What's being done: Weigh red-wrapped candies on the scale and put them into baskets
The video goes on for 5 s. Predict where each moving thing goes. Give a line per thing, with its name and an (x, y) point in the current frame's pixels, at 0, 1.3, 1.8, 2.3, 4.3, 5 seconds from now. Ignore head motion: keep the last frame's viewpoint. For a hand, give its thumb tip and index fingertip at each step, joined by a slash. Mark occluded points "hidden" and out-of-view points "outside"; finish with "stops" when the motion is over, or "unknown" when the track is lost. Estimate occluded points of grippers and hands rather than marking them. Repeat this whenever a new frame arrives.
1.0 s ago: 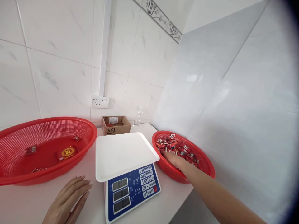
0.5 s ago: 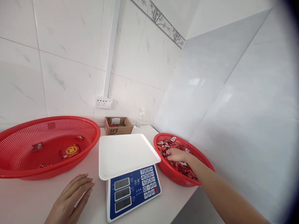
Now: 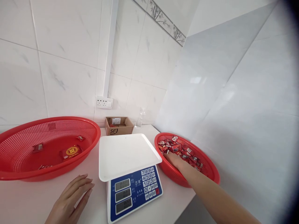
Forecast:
red and white wrapped candy: hidden hidden hidden (173, 145) (129, 150) (129, 150)
left hand: (90, 196)/(93, 187) (89, 191)/(96, 188) stops
right hand: (165, 155)/(166, 161) (169, 166)/(168, 163) (163, 155)/(162, 167) (171, 149)/(170, 148) (163, 160)/(160, 159) (163, 158)/(160, 164)

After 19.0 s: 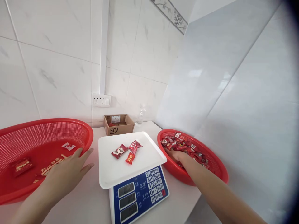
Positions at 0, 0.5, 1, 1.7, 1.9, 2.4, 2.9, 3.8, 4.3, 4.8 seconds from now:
red candy packet with gold character: hidden hidden (172, 150) (147, 133) (140, 138) (142, 160) stops
red and beige wrapped candy: hidden hidden hidden hidden hidden (142, 135) (133, 144) (141, 146) stops

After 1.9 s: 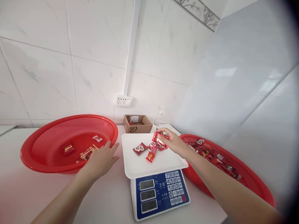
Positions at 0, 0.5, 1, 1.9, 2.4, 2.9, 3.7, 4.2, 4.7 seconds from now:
red candy packet with gold character: (160, 139) (161, 160) stops
red and beige wrapped candy: hidden (162, 136) (152, 143) (160, 146) (160, 146) (160, 146) (160, 146) (164, 149) hidden
left hand: (117, 153)/(118, 143) (118, 153)/(118, 143) (118, 154)/(118, 143) (119, 153)/(119, 143) (118, 154)/(118, 142) (125, 152)/(127, 144) (160, 153)/(151, 137) (177, 151)/(166, 153) (174, 158)/(167, 152)
right hand: (158, 136)/(157, 133) (161, 142)/(158, 139) (156, 153)/(150, 141) (171, 140)/(169, 135) unknown

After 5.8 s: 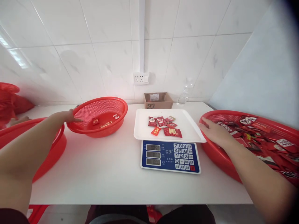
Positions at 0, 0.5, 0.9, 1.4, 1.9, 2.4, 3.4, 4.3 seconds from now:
red plastic basket: hidden (97, 118) (78, 128) (35, 151) (22, 137) stops
red candy packet with gold character: (173, 132) (173, 132) (173, 132) (173, 132) (173, 132) (173, 132) (173, 132) (180, 131)

